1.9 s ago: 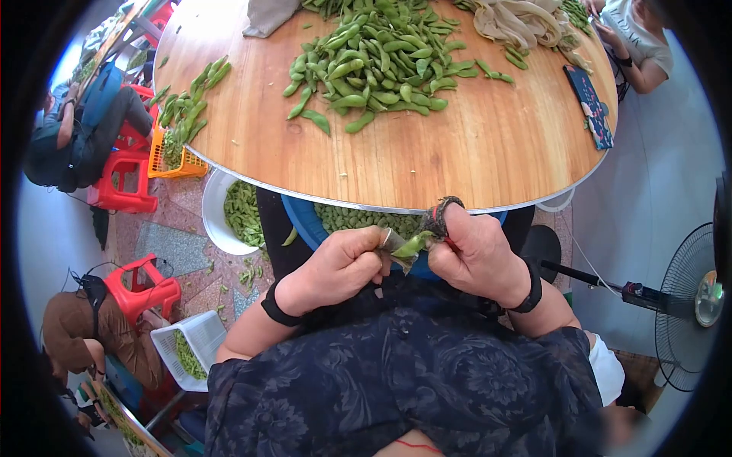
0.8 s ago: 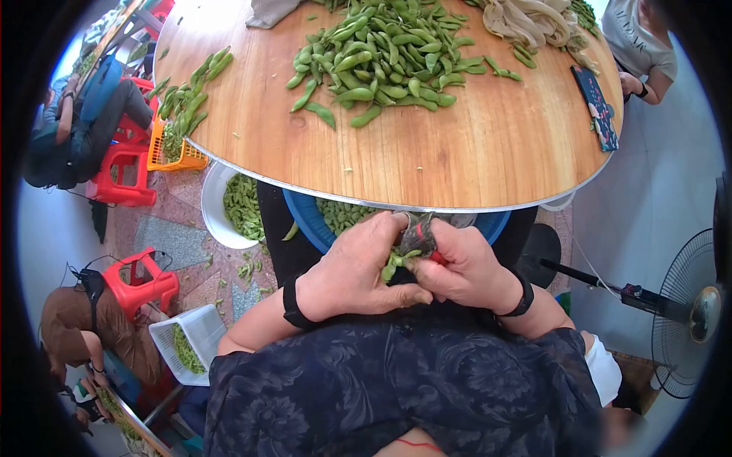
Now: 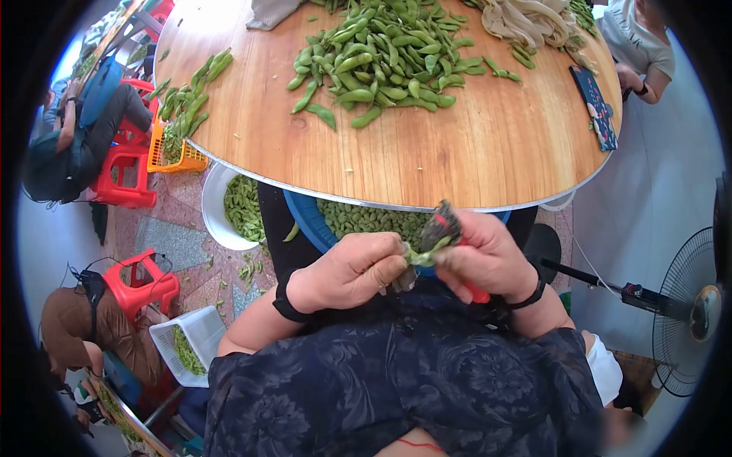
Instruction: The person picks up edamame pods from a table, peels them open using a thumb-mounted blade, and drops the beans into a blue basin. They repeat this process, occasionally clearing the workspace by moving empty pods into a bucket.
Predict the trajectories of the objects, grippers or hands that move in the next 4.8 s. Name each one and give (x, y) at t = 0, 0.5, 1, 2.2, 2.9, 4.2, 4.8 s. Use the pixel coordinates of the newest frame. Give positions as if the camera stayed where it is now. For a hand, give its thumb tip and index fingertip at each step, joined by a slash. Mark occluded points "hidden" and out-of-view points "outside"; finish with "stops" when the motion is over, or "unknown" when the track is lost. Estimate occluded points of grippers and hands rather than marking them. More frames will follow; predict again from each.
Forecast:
small red-handled knife: (467, 280) (479, 229) hidden hidden hidden (460, 225) (451, 233)
green edamame pod: (423, 254) (419, 235) (428, 235) (213, 203) hidden hidden hidden
green edamame pod: hidden hidden hidden hidden hidden (423, 215) (428, 233)
left hand: (406, 270)/(395, 272) (385, 245)/(392, 242) (423, 261)/(399, 250) (390, 269)/(397, 255) (347, 329)/(383, 280) (417, 232)/(413, 240) (419, 246)/(399, 254)
right hand: (436, 256)/(434, 257) (454, 228)/(455, 220) (438, 245)/(444, 232) (346, 235)/(345, 216) (380, 274)/(376, 254) (452, 235)/(439, 219) (441, 242)/(437, 227)

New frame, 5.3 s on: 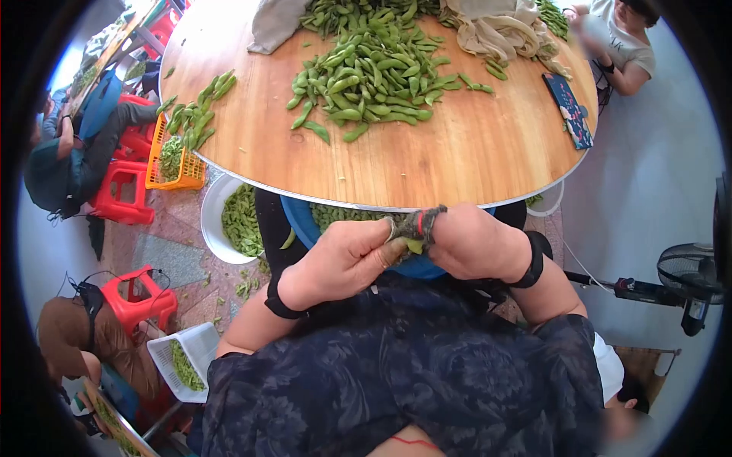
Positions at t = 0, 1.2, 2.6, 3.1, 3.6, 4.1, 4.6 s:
small red-handled knife: hidden hidden hidden (422, 229) (434, 215) (447, 200) (443, 222)
green edamame pod: hidden (438, 140) (417, 225) (404, 247) hidden hidden hidden
green edamame pod: hidden (406, 137) (406, 137) (406, 137) (387, 126) (395, 165) (399, 198)
left hand: (400, 242)/(391, 252) (390, 174)/(392, 146) (401, 225)/(381, 222) (383, 255)/(369, 244) (235, 219)/(232, 199) (388, 186)/(404, 187) (389, 213)/(369, 224)
right hand: (426, 243)/(426, 233) (455, 153)/(462, 135) (437, 227)/(431, 219) (407, 248)/(411, 224) (407, 140)/(405, 126) (422, 171)/(421, 148) (423, 206)/(413, 204)

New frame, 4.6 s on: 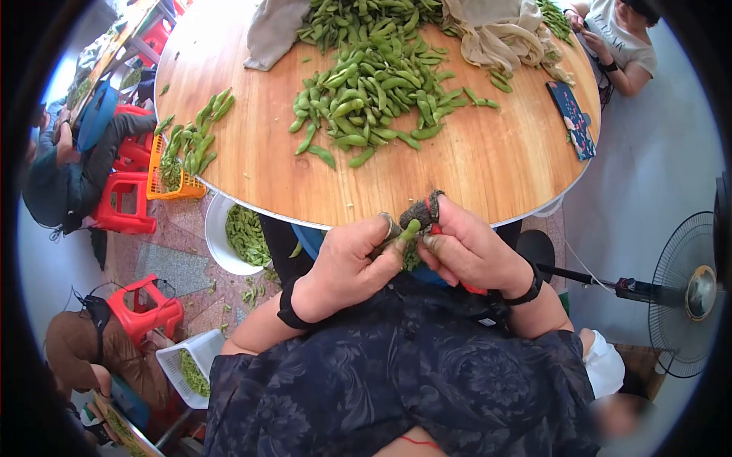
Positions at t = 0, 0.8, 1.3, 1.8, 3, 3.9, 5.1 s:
small red-handled knife: (451, 254) (437, 243) (450, 276) (446, 280) hidden hidden (435, 232)
green edamame pod: (408, 232) (408, 239) (416, 249) (410, 252) (424, 262) (270, 237) hidden
green edamame pod: (427, 133) (427, 133) (427, 133) (427, 133) (427, 133) (410, 139) (404, 226)
left hand: (398, 243)/(378, 253) (398, 251)/(377, 255) (399, 249)/(411, 266) (402, 251)/(392, 267) (388, 260)/(420, 244) (258, 257)/(261, 230) (399, 246)/(382, 250)
right hand: (431, 239)/(421, 236) (425, 249)/(423, 237) (422, 249)/(412, 246) (419, 246)/(416, 249) (446, 263)/(455, 254) (439, 140)/(428, 130) (422, 234)/(419, 236)

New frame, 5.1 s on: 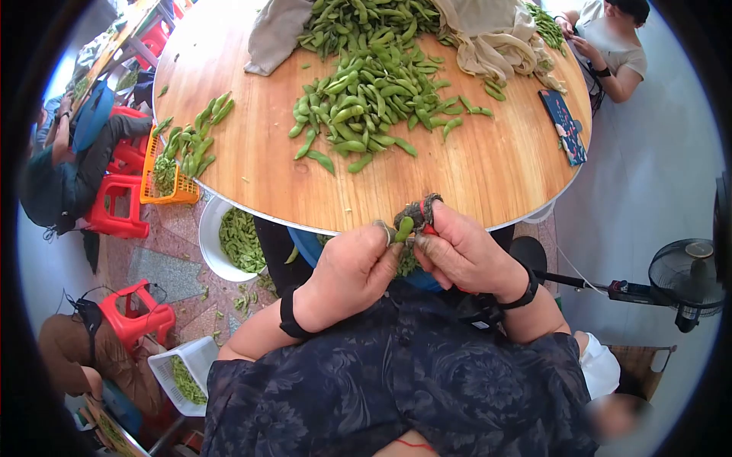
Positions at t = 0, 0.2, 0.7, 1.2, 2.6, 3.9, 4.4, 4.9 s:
small red-handled knife: (433, 234) (443, 250) (435, 271) (434, 243) hidden (440, 266) (442, 275) hidden
green edamame pod: (405, 146) (405, 146) (405, 146) (405, 146) hidden (398, 248) (403, 263) (397, 257)
left hand: (398, 249)/(381, 253) (399, 257)/(391, 259) (400, 254)/(379, 253) (386, 256)/(368, 264) (400, 236)/(403, 257) (396, 259)/(378, 263) (395, 260)/(402, 279) (408, 289)/(369, 270)
right hand: (421, 237)/(418, 238) (424, 239)/(427, 241) (411, 226)/(401, 234) (411, 241)/(415, 218) (427, 244)/(415, 228) (418, 255)/(413, 253) (416, 262)/(407, 259) (402, 257)/(416, 241)

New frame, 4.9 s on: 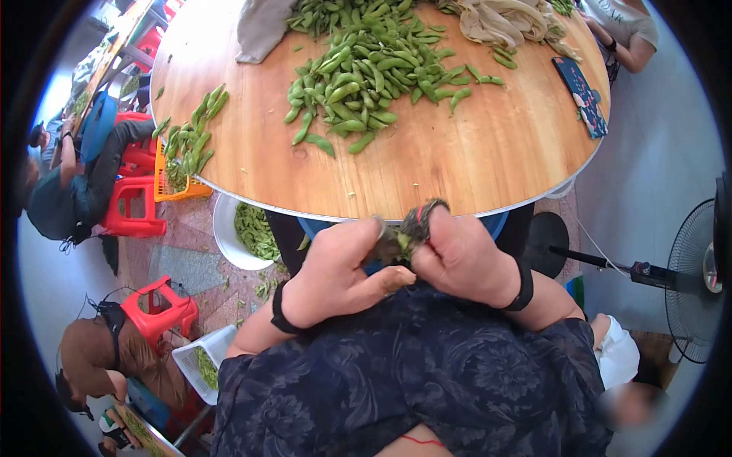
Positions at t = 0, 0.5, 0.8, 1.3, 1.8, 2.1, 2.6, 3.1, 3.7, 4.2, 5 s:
small red-handled knife: hidden hidden hidden (464, 272) hidden hidden hidden hidden hidden (449, 228) (449, 254)
green edamame pod: (404, 243) (409, 243) (410, 239) (431, 242) (417, 244) (417, 243) (432, 200) hidden hidden hidden hidden
green edamame pod: (492, 80) (492, 80) (492, 80) (492, 80) (492, 80) (492, 80) (492, 80) (492, 79) (454, 130) (402, 201) (408, 219)
left hand: (415, 279)/(373, 259) (399, 247)/(409, 256) (396, 251)/(411, 249) (419, 252)/(422, 262) (413, 244)/(421, 257) (421, 261)/(418, 250) (415, 265)/(425, 251) (265, 236)/(245, 203) (402, 203)/(414, 216) (402, 218)/(391, 230) (389, 228)/(401, 245)
right hand: (409, 244)/(424, 226) (417, 238)/(416, 233) (423, 242)/(434, 229) (435, 233)/(429, 242) (430, 250)/(446, 241) (434, 251)/(447, 242) (452, 216)/(469, 205) (506, 81)/(511, 67) (433, 212)/(412, 192) (423, 203)/(407, 200) (411, 215)/(397, 222)

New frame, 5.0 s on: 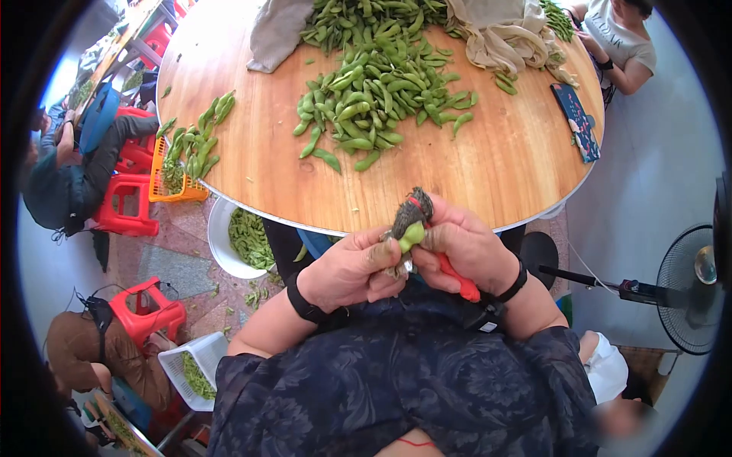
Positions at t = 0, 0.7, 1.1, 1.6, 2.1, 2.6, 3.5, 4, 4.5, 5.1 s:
small red-handled knife: (450, 270) hidden hidden (470, 237) (455, 223) (439, 208) (437, 236) (447, 278) (446, 252) hidden
green edamame pod: (412, 236) (397, 212) (382, 213) (431, 210) hidden hidden hidden hidden hidden hidden
green edamame pod: (367, 161) (367, 161) (367, 161) (367, 161) (355, 160) (392, 194) (409, 233) (412, 253) (411, 250) (415, 247)
left hand: (395, 244)/(405, 261) (377, 202)/(393, 226) (388, 216)/(391, 240) (401, 252)/(416, 241) (386, 273)/(401, 248) (367, 208)/(374, 188) (399, 242)/(381, 250) (405, 246)/(409, 266) (407, 254)/(413, 271) (416, 269)/(388, 264)
right hand: (415, 233)/(403, 239) (403, 207)/(409, 198) (399, 228)/(411, 220) (439, 212)/(431, 216) (372, 168)/(356, 153) (399, 180)/(391, 155) (423, 240)/(423, 226) (424, 249)/(414, 250) (426, 253)/(430, 244) (433, 246)/(448, 240)

